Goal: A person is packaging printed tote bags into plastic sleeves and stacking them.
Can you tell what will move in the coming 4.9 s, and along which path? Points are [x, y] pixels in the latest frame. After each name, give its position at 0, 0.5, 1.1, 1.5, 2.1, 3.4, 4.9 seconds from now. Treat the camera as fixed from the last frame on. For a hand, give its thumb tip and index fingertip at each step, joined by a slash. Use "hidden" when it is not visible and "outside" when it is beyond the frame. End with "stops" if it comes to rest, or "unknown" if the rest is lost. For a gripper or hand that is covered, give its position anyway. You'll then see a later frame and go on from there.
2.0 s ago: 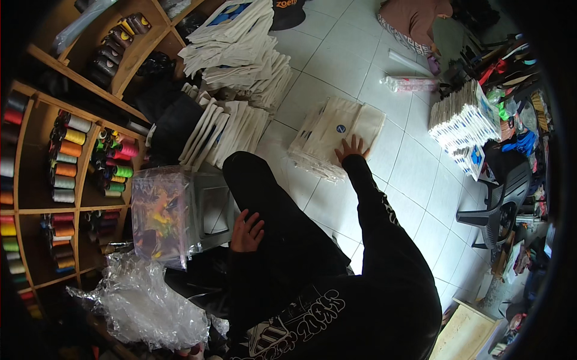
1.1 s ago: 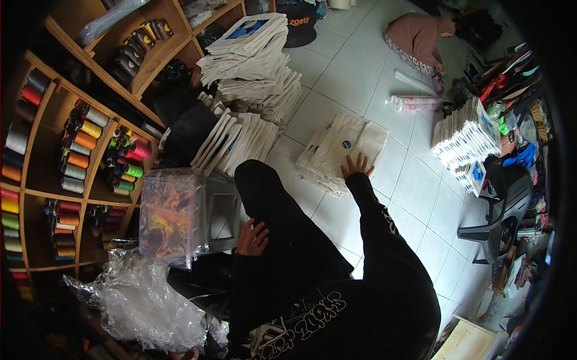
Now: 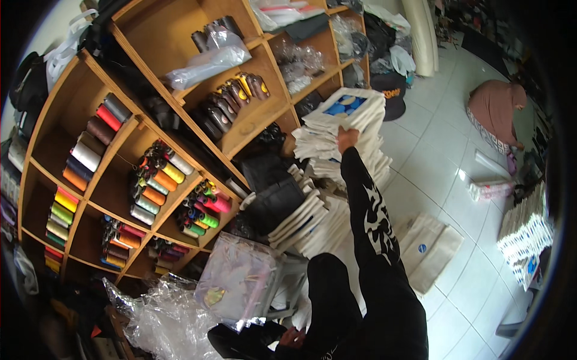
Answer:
cream tote bag with blue print: [344, 107] [356, 151] [336, 333] outside [314, 359] [320, 350] [317, 342]
left hand: [301, 340]/[304, 336] [293, 320]/[298, 313] [309, 318]/[304, 295] [296, 355]/[285, 328] [294, 324]/[279, 310] [244, 292]/[241, 291] [245, 295]/[242, 289]
right hand: [341, 124]/[350, 126] [400, 180]/[394, 164] [424, 345]/[408, 318] [401, 359]/[396, 326] [359, 353]/[338, 352] [345, 345]/[349, 336] [366, 328]/[345, 323]

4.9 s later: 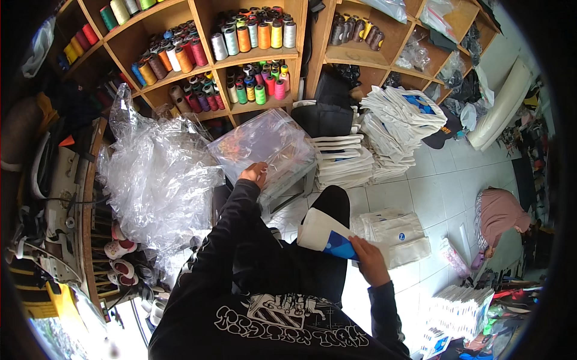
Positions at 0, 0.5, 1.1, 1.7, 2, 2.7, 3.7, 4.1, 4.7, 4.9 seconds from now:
cream tote bag with blue print: [334, 238] [290, 229] [287, 200] [293, 195] [293, 196] [290, 198] [294, 217] [297, 213] [295, 224] [295, 223]
clear plastic sleeve: [264, 148] [265, 147] [266, 153] [268, 152] [268, 153] [270, 158] [285, 167] [282, 166] [285, 173] [285, 167]
left hand: [264, 173]/[265, 165] [268, 166]/[269, 160] [274, 184]/[275, 175] [272, 175]/[275, 171] [269, 173]/[271, 170] [275, 183]/[272, 170] [257, 155]/[259, 152] [283, 183]/[285, 174] [277, 156]/[287, 153] [275, 140]/[285, 127]
right hand: [360, 256]/[353, 238] [320, 223]/[304, 216] [297, 200]/[288, 190] [304, 197]/[293, 185] [302, 199]/[292, 185] [304, 201]/[295, 189] [311, 218]/[302, 209] [310, 218]/[301, 207] [309, 225]/[299, 215] [311, 224]/[301, 213]

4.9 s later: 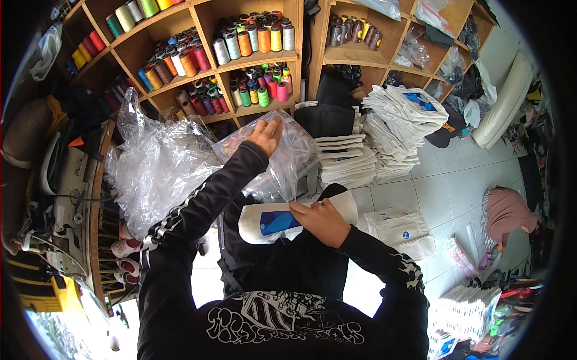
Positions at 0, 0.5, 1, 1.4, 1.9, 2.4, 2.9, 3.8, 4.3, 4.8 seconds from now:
cream tote bag with blue print: [292, 219] [302, 222] [330, 189] [338, 181] [337, 254] [335, 217] [323, 180] [304, 180] [300, 188] [309, 192]
clear plastic sleeve: [281, 164] [278, 152] [267, 147] [270, 152] [277, 154] [274, 153] [268, 149] [260, 140] [270, 142] [282, 148]
left hand: [272, 139]/[280, 126] [259, 154]/[275, 127] [275, 182]/[283, 145] [273, 183]/[267, 140] [261, 184]/[256, 145] [264, 185]/[274, 146] [273, 193]/[275, 145] [258, 178]/[276, 153] [267, 176]/[277, 163] [283, 201]/[296, 195]
right hand: [308, 219]/[298, 209] [335, 229]/[326, 211] [350, 204]/[359, 187] [363, 204]/[368, 185] [349, 263]/[344, 244] [354, 237]/[348, 211] [339, 204]/[337, 173] [310, 184]/[310, 160] [309, 187]/[320, 169] [321, 191]/[339, 163]

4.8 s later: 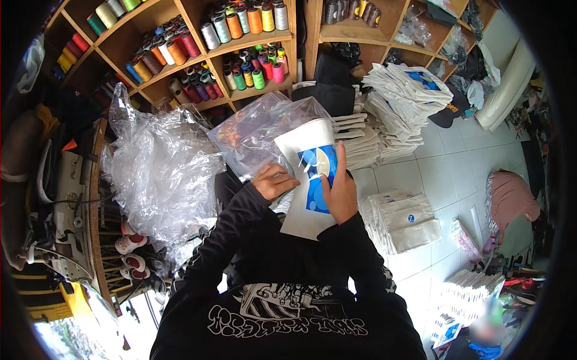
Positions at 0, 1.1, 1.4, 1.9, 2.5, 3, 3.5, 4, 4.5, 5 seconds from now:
cream tote bag with blue print: [312, 178] [348, 201] [347, 206] [374, 220] [345, 222] [356, 212] [332, 222] [324, 224] [324, 224] [330, 228]
clear plastic sleeve: [281, 131] [338, 148] [337, 141] [366, 142] [351, 152] [365, 168] [346, 182] [328, 191] [327, 193] [334, 197]
left hand: [284, 188]/[297, 181] [303, 189]/[304, 185] [308, 201]/[307, 172] [328, 190]/[332, 182] [332, 208]/[326, 178] [299, 200]/[305, 184] [315, 198]/[315, 188] [305, 198]/[304, 192] [288, 200]/[289, 202] [295, 206]/[292, 206]
right hand: [324, 176]/[344, 147] [367, 200]/[385, 187] [361, 206]/[371, 193] [362, 220]/[351, 218] [349, 212]/[350, 202] [378, 214]/[402, 194] [348, 226]/[375, 201] [366, 204]/[358, 206] [362, 209]/[356, 214] [370, 223]/[365, 229]

